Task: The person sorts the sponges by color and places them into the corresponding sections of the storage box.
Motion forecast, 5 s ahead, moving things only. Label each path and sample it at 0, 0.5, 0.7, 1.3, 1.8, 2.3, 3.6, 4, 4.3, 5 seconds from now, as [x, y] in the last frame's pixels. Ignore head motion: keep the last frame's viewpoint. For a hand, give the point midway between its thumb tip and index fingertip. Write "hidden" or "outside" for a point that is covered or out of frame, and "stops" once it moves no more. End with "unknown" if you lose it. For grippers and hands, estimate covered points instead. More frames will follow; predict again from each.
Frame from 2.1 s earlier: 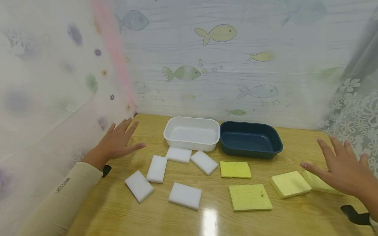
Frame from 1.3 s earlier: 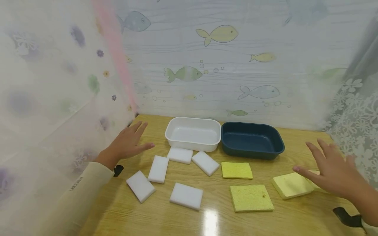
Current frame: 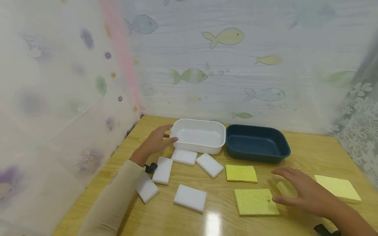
yellow sponge with a dark spot: [256, 202] [256, 202] [256, 202] [255, 202] [251, 194] [243, 176] [219, 141] [211, 137] [208, 134] [204, 134]
right hand: [270, 184] [262, 199] [261, 202] [261, 202] [256, 195] [250, 178] [226, 144] [218, 140] [215, 137] [210, 136]

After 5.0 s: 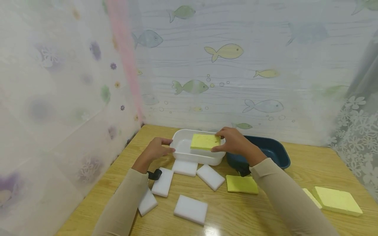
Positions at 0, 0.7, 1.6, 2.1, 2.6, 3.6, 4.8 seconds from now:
yellow sponge with a dark spot: [205, 142] [203, 148] [205, 150] stops
right hand: [211, 144] [208, 149] [210, 150] [211, 148] [215, 148] [230, 162] [244, 178]

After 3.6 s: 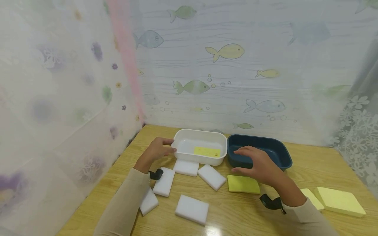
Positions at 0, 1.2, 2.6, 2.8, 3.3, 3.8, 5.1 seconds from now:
bright yellow sponge: [243, 184] [243, 184] [243, 184] [243, 184] [243, 184] [243, 182] [236, 164]
right hand: [231, 163] [245, 179] [248, 184] [249, 185] [249, 185] [250, 182] [244, 165]

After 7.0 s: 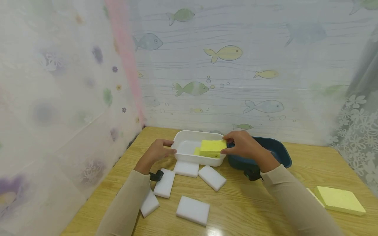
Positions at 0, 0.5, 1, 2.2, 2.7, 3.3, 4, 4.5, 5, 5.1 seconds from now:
bright yellow sponge: [213, 147] [210, 149] [207, 149] [208, 153] stops
right hand: [220, 146] [216, 146] [213, 147] [213, 149] [214, 148] [224, 152] [236, 158] [249, 164] [266, 169] [271, 171]

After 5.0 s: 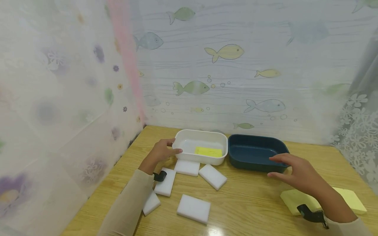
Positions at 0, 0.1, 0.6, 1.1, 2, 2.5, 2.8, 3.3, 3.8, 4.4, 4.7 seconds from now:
thick pale yellow sponge: [348, 199] [348, 199] [348, 199] [348, 199] [332, 197] [322, 195] [315, 195] [313, 191] [310, 187] [299, 179] [292, 176]
thick pale yellow sponge: [300, 201] [300, 201] [300, 201] [300, 201] [299, 200] [288, 198] [281, 197] [275, 199] stops
right hand: [267, 168] [271, 170] [295, 180] [325, 186] [325, 193] [318, 194] [313, 192] [312, 188] [309, 184] [298, 179] [289, 175]

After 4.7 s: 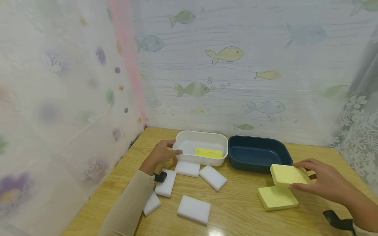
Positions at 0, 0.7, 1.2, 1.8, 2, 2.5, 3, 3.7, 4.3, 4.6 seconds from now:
thick pale yellow sponge: [291, 176] [275, 167] [268, 162] [259, 151] [255, 148] [240, 139] [226, 135] [215, 142] [210, 148] [210, 149]
right hand: [289, 176] [275, 167] [268, 162] [259, 151] [255, 147] [241, 139] [227, 135] [215, 142] [211, 147] [211, 148]

